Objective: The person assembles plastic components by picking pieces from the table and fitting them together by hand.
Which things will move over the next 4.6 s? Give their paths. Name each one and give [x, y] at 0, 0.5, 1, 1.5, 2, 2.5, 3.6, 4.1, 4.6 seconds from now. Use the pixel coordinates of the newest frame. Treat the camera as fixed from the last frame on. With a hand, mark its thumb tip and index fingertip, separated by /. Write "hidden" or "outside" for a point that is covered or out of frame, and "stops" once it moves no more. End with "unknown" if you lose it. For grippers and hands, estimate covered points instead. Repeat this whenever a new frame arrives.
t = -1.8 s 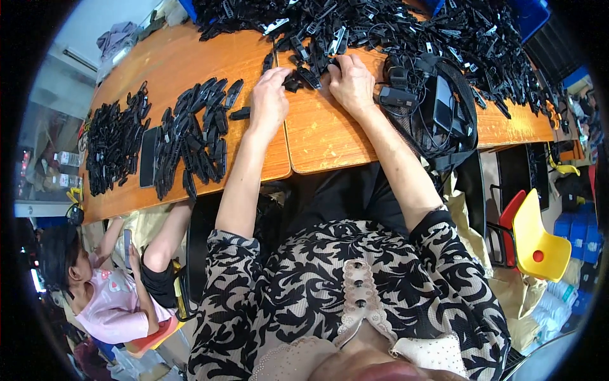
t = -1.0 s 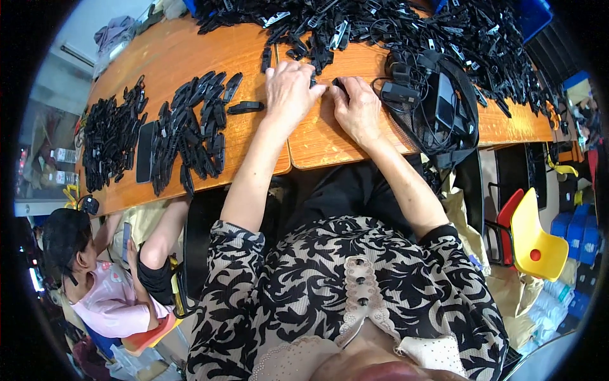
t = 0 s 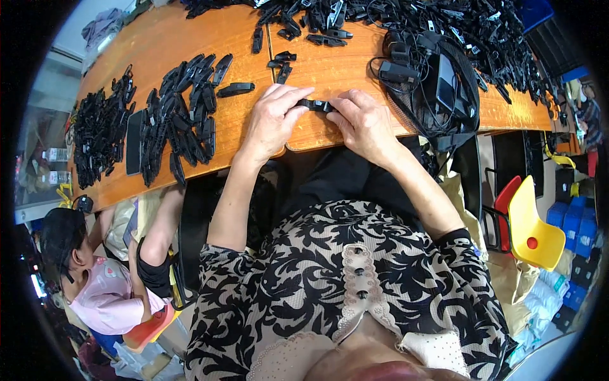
black plastic clip: [236, 90] [236, 90] [223, 71] hidden hidden hidden hidden hidden hidden
black plastic clip body: [312, 105] [306, 105] [237, 89] hidden hidden hidden hidden hidden hidden
black plastic clip body: [257, 39] [257, 39] [257, 39] [251, 43] [284, 87] [284, 94] [281, 90] [279, 92] hidden
small black plastic cap: [284, 73] [284, 73] [303, 74] [322, 75] [313, 79] [304, 83] [299, 79] hidden hidden
left hand: [301, 109]/[310, 92] [304, 112]/[312, 89] [226, 100]/[226, 82] [246, 55]/[258, 39] [274, 92]/[275, 81] [268, 100]/[268, 87] [272, 96]/[274, 76] [275, 99]/[280, 79] [247, 43]/[248, 24]
right hand: [331, 118]/[333, 104] [318, 116]/[319, 108] [275, 76]/[269, 64] [327, 93]/[322, 81] [293, 93]/[296, 82] [310, 98]/[315, 93] [306, 84]/[303, 72] [290, 100]/[291, 91] [289, 51]/[288, 45]

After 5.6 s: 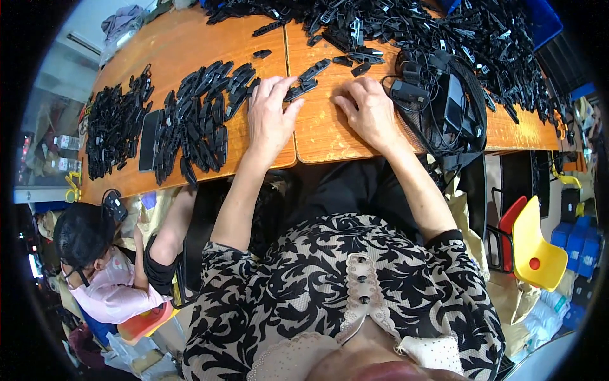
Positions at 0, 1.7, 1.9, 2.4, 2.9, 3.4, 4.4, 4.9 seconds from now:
black plastic clip body: [301, 90] [295, 112] [278, 102] hidden hidden hidden hidden hidden
black plastic clip body: [314, 70] [314, 70] [314, 70] [321, 100] [314, 109] [311, 110] hidden hidden
black plastic clip body: [267, 29] [267, 29] [267, 29] [267, 29] [267, 29] [267, 29] [273, 28] [299, 80]
small black plastic cap: hidden hidden hidden [342, 61] [342, 61] [342, 61] [321, 71] [313, 74]
left hand: [294, 101]/[295, 82] [280, 120]/[286, 102] [263, 90]/[277, 64] [302, 100]/[309, 90] [304, 116]/[304, 105] [307, 116]/[307, 108] [264, 29]/[256, 31] [287, 84]/[287, 76]
right hand: [339, 100]/[347, 80] [321, 108]/[320, 94] [365, 80]/[361, 58] [339, 98]/[338, 90] [344, 116]/[344, 110] [325, 117]/[325, 109] [322, 78]/[329, 72] [319, 77]/[318, 69]

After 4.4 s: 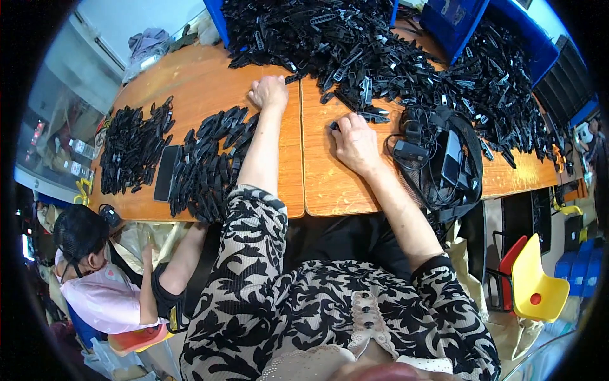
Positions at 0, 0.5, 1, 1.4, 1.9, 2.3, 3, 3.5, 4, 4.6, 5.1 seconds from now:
black plastic clip body: [292, 78] [314, 134] [317, 141] [292, 146] hidden hidden hidden hidden hidden hidden hidden
black plastic clip body: hidden hidden hidden hidden hidden [310, 116] [318, 151] [316, 156] [314, 158] [298, 147] hidden
small black plastic cap: hidden hidden [356, 117] [353, 116] [321, 135] [323, 147] [337, 159] [331, 155] hidden hidden hidden
black plastic clip body: hidden hidden hidden hidden hidden [347, 118] [347, 118] [347, 118] [347, 118] [352, 117] [327, 147]
small black plastic cap: hidden hidden hidden hidden hidden [384, 116] [384, 116] [384, 116] [384, 116] [363, 136] [344, 154]
left hand: [284, 77]/[276, 78] [302, 136]/[302, 127] [310, 144]/[313, 133] [267, 150]/[275, 134] [316, 92]/[331, 75] [299, 120]/[312, 99] [302, 147]/[304, 132] [310, 159]/[314, 141] [310, 160]/[316, 145] [344, 129]/[349, 119] [314, 155]/[318, 147]
right hand: [335, 132]/[342, 127] [331, 131]/[331, 123] [325, 147]/[327, 140] [358, 121]/[361, 115] [330, 137]/[324, 130] [326, 153]/[325, 143] [345, 163]/[344, 153] [339, 163]/[337, 153] [323, 164]/[326, 157] [364, 132]/[369, 129] [351, 154]/[353, 149]

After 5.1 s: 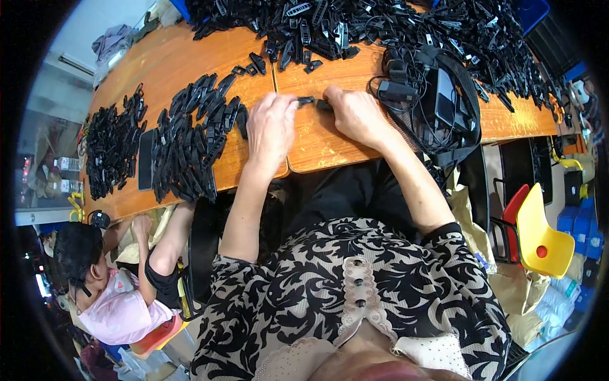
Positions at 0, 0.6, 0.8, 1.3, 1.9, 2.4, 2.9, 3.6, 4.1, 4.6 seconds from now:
black plastic clip body: [304, 101] [299, 105] [302, 108] [299, 109] [298, 109] [301, 111] [289, 109] [245, 106] stops
small black plastic cap: [324, 106] [328, 98] [316, 102] [311, 107] [312, 101] [313, 105] hidden hidden hidden hidden
black plastic clip body: hidden hidden hidden hidden hidden hidden hidden [289, 73] [305, 84] hidden
left hand: [292, 112]/[294, 103] [290, 103]/[296, 89] [293, 103]/[295, 88] [290, 117]/[295, 97] [291, 113]/[295, 89] [291, 116]/[295, 95] [288, 115]/[290, 92] [236, 115]/[234, 98] [291, 91]/[295, 83] [295, 119]/[297, 100]
right hand: [331, 104]/[333, 100] [327, 105]/[334, 99] [319, 109]/[325, 103] [318, 117]/[322, 109] [318, 108]/[316, 98] [322, 115]/[318, 102] [299, 113]/[298, 105] [293, 102]/[286, 94] [337, 115]/[326, 99] [336, 114]/[328, 104]

